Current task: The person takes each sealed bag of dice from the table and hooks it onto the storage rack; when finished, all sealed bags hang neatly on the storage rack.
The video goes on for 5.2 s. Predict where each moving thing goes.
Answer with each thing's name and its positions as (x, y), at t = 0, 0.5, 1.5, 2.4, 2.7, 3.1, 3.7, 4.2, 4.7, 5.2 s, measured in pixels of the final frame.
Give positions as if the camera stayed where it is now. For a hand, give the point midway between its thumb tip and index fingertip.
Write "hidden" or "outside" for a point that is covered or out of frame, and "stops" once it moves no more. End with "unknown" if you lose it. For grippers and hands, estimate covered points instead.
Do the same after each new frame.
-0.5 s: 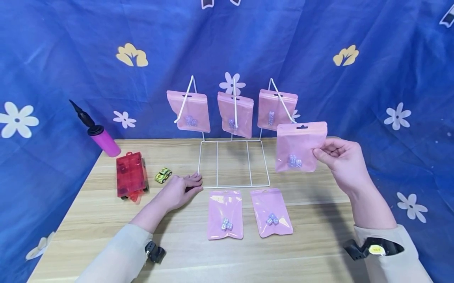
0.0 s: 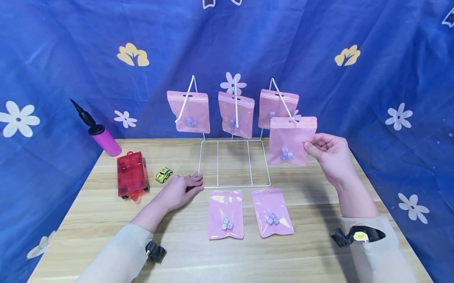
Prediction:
pink sealed bag of dice: (291, 141) (285, 131) (284, 127) stops
pink sealed bag of dice: (272, 212) (272, 212) (272, 212) (272, 212) (271, 213) (272, 206) (271, 191) (269, 174) (255, 160) (239, 151)
right hand: (292, 143) (286, 134) (289, 173) (274, 209) (273, 210) (273, 205) (273, 195) (271, 179) (261, 164) (245, 155)

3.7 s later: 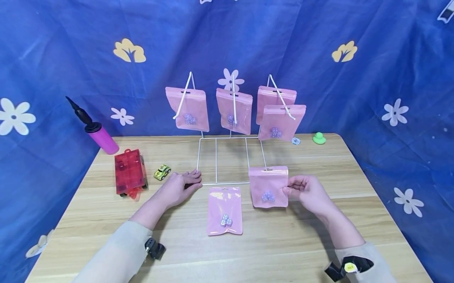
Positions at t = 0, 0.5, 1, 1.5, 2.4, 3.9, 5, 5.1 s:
pink sealed bag of dice: (269, 187) (267, 170) (254, 156) (237, 147) (234, 140) (235, 126) stops
right hand: (272, 191) (270, 175) (259, 160) (244, 151) (238, 143) (240, 137) (241, 188) (240, 192)

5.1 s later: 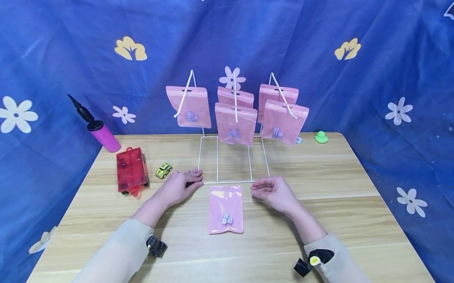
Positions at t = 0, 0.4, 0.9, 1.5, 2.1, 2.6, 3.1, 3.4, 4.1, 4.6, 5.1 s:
pink sealed bag of dice: (226, 209) (226, 209) (225, 209) (224, 211) (224, 210) (227, 210) (227, 194) (230, 179) (210, 156) (187, 148) (182, 144)
right hand: (241, 191) (235, 203) (228, 207) (228, 208) (227, 210) (226, 206) (228, 194) (232, 181) (216, 160) (195, 152) (187, 146)

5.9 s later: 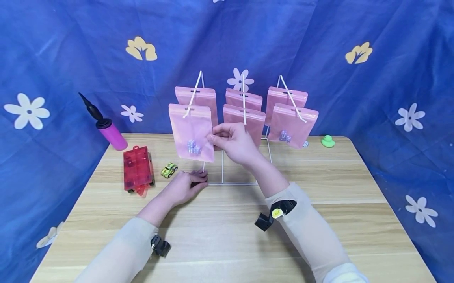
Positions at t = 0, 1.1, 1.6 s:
pink sealed bag of dice: (192, 132) (195, 123) (194, 123)

